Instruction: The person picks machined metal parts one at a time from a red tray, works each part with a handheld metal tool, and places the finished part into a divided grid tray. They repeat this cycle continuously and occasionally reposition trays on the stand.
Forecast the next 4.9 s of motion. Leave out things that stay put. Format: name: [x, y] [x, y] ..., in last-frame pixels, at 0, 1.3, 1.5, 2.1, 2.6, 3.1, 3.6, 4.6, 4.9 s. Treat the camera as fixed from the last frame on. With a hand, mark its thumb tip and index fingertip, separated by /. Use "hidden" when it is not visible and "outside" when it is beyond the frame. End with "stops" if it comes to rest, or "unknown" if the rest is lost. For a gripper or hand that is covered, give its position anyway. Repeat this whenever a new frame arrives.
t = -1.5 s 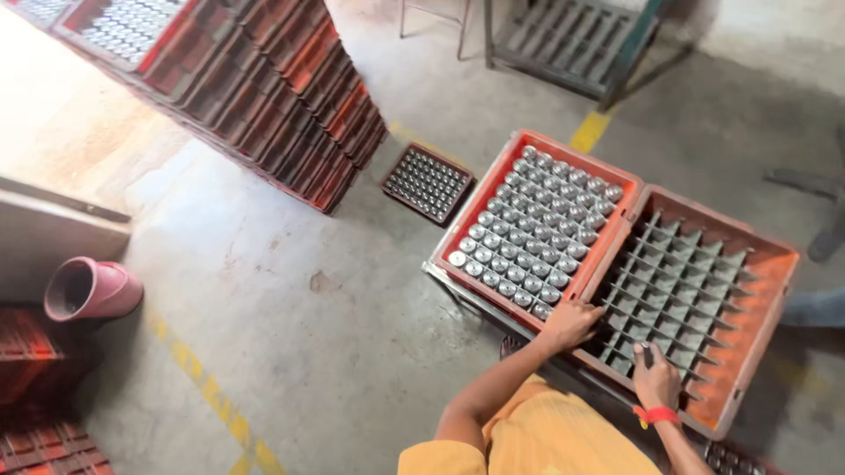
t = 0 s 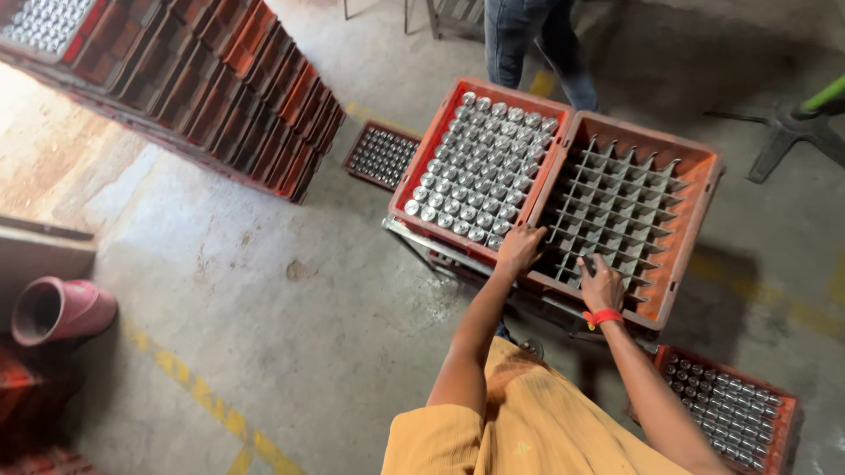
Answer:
left hand: [552, 249]/[546, 230] [555, 259]/[554, 246] [553, 257]/[549, 246] [547, 251]/[539, 240] stops
right hand: [574, 248]/[583, 248] [580, 261]/[584, 270] [577, 260]/[579, 275] [567, 252]/[568, 272] [569, 251]/[567, 270] [571, 253]/[567, 267] [569, 250]/[566, 265] [570, 256]/[571, 275] [572, 257]/[571, 272]

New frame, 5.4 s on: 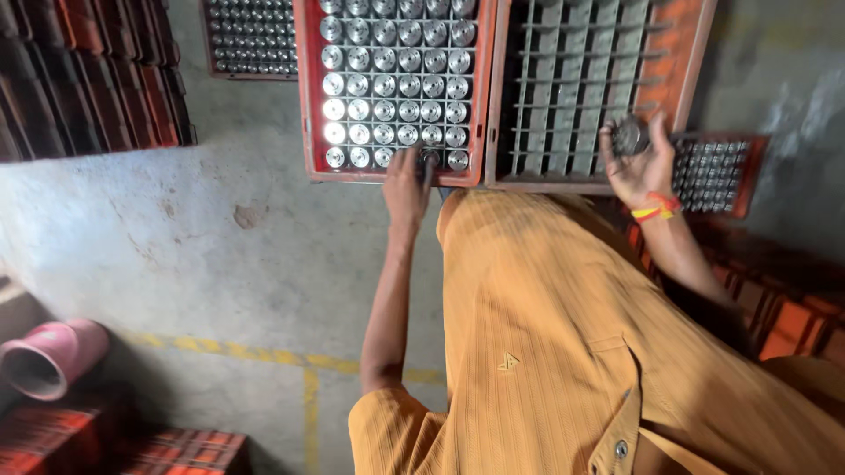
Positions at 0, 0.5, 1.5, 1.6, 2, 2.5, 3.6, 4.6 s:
metal pin tool with rod handle: [630, 136] [546, 184] [507, 169] [518, 168] [573, 208] [592, 216] [596, 180] [551, 122]
machined steel cylinder: [458, 160] [452, 169] [446, 181] [468, 186] [543, 216] [569, 227] [516, 171] hidden
left hand: [431, 161]/[423, 146] [450, 173]/[460, 158] [470, 188]/[454, 180] [494, 193]/[474, 184] [557, 224]/[545, 192] [591, 237]/[575, 213] [511, 194]/[528, 171] [540, 151]/[528, 132]
right hand: [664, 116]/[632, 122] [558, 185]/[534, 169] [492, 189]/[496, 154] [505, 195]/[505, 151] [559, 244]/[549, 192] [579, 261]/[582, 181] [669, 148]/[634, 175] [580, 57]/[569, 100]

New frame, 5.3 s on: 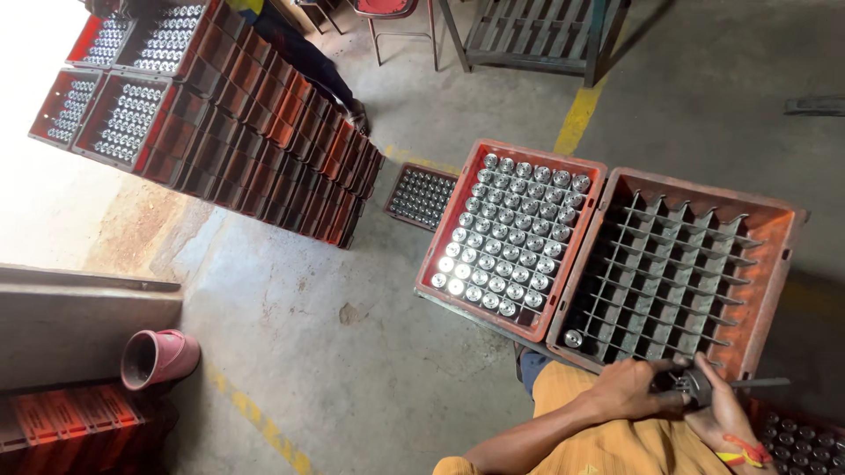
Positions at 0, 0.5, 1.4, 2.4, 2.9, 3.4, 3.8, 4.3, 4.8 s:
metal pin tool with rod handle: [700, 385] [681, 361] [632, 363] [639, 384] [637, 386] [748, 411] [719, 400] [656, 388] [628, 335]
machined steel cylinder: [533, 300] [533, 300] [533, 300] [533, 300] [533, 300] [533, 300] [524, 308] [503, 310] hidden
left hand: [686, 406]/[677, 365] [660, 357]/[653, 329] [637, 323]/[618, 346] [663, 356]/[637, 378] [648, 356]/[638, 355] [563, 345]/[553, 326] [507, 322]/[512, 301] [486, 320]/[494, 294] unknown
right hand: [697, 352]/[684, 356] [660, 363]/[658, 351] [634, 392]/[637, 369] [625, 409]/[630, 390] [619, 410]/[620, 394] [728, 408]/[721, 400] [748, 406]/[708, 380] [636, 390]/[637, 375] [611, 344]/[626, 323]

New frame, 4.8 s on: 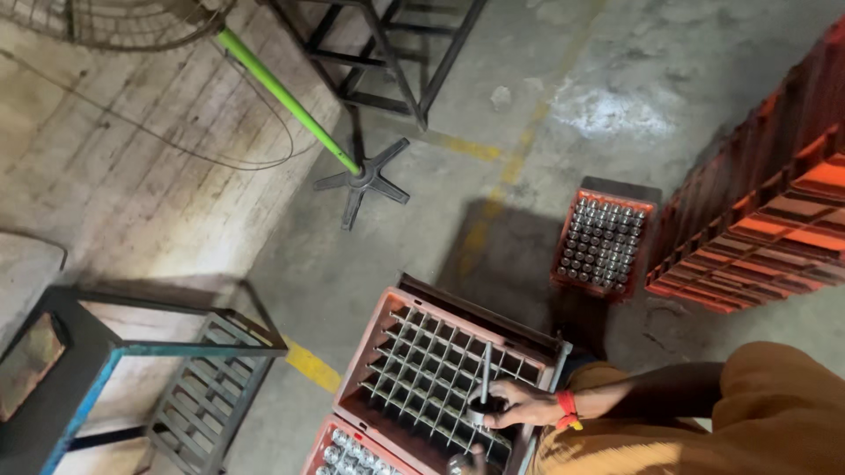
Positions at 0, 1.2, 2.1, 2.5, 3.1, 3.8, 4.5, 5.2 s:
metal pin tool with rod handle: [483, 402] [526, 338] [524, 401] [499, 384] [495, 418] [503, 368] [549, 360] [536, 367]
machined steel cylinder: hidden outside [454, 460] [454, 460] [454, 460] [454, 460] [467, 455] [457, 474]
machined steel cylinder: outside outside outside outside [497, 454] [489, 466] [497, 463] [497, 463]
right hand: [491, 423]/[474, 399] [534, 354]/[515, 339] [529, 416]/[516, 396] [502, 405]/[494, 384] [504, 440]/[485, 417] [505, 386]/[495, 368] [557, 375]/[541, 360] [548, 381]/[526, 367]

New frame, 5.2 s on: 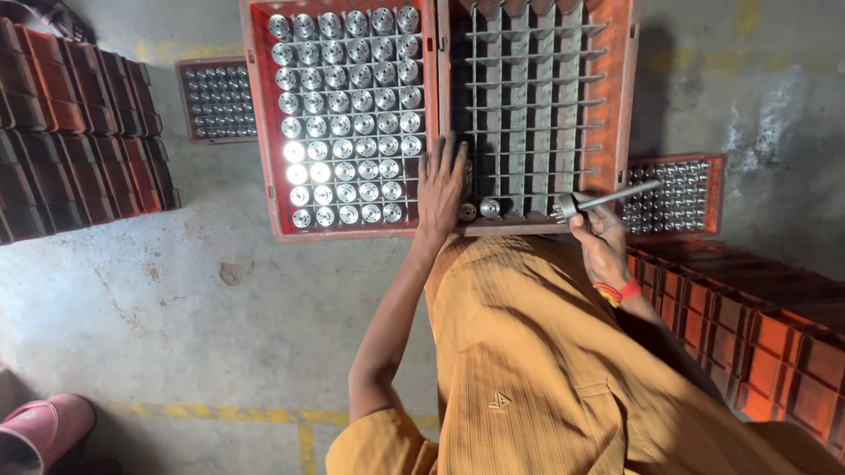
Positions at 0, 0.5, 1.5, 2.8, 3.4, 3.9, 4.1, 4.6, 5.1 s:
metal pin tool with rod handle: [578, 205] [575, 221] [604, 202] [575, 186] [590, 220] [561, 226] [534, 216] [526, 227] [603, 188]
machined steel cylinder: [412, 168] [412, 168] [408, 174] [476, 194] [485, 195] stops
machined steel cylinder: [411, 145] [411, 145] [411, 145] [411, 145] [405, 128] [420, 172] [478, 217] [520, 246] [466, 176]
left hand: [457, 178]/[462, 151] [420, 189]/[403, 165] [412, 180]/[398, 170] [483, 227]/[472, 182] [404, 154]/[388, 125] [418, 171]/[404, 165] [486, 216]/[469, 218] [531, 259]/[516, 233] [448, 200]/[456, 171]
right hand: [570, 221]/[572, 195] [568, 234]/[571, 212] [594, 218]/[596, 198] [567, 201]/[568, 195] [580, 231]/[580, 213] [554, 242]/[556, 218] [530, 236]/[531, 207] [527, 247]/[519, 218] [591, 204]/[601, 181]

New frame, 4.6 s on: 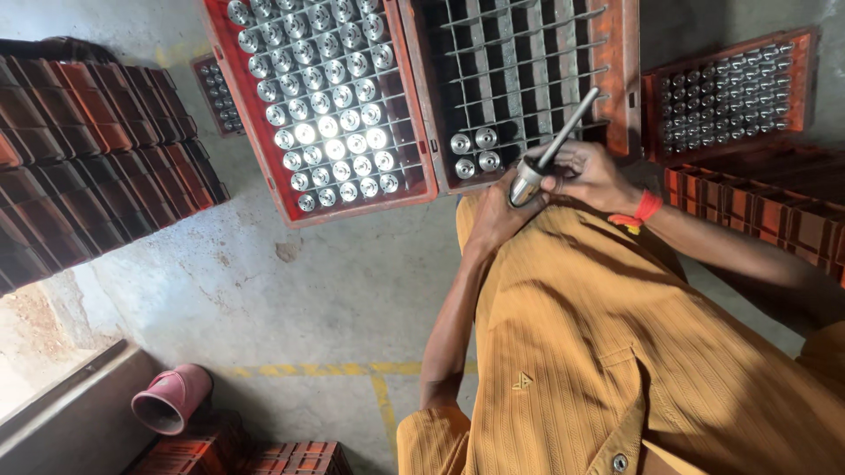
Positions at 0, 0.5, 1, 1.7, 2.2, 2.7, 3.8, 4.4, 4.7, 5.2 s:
metal pin tool with rod handle: [540, 164] [628, 102] [602, 139] [530, 166] [600, 101] [605, 138] [533, 161] [596, 93] [596, 100] [608, 105]
machined steel cylinder: [522, 190] [460, 122] [454, 120] [454, 120] [454, 120] [454, 120] [454, 120] hidden hidden hidden
machined steel cylinder: [377, 62] [376, 59] [375, 56] [507, 188] [474, 121] [480, 112] stops
machined steel cylinder: [382, 57] [382, 57] [382, 57] [382, 57] [382, 57] [374, 22] [513, 188] [450, 87] [461, 84] [464, 76]
left hand: [549, 199]/[532, 172] [458, 148]/[461, 116] [389, 65]/[364, 43] [527, 204]/[515, 181] [471, 149]/[467, 113] [389, 30]/[355, 12] [537, 196]/[522, 170] [459, 94]/[462, 66] [473, 103]/[469, 64] [467, 131]/[458, 90]
right hand: [543, 186]/[532, 155] [615, 124]/[624, 95] [592, 159]/[596, 134] [526, 191]/[521, 153] [587, 120]/[591, 93] [592, 154]/[598, 128] [534, 180]/[525, 146] [588, 115]/[589, 85] [590, 114]/[594, 89] [594, 120]/[601, 100]

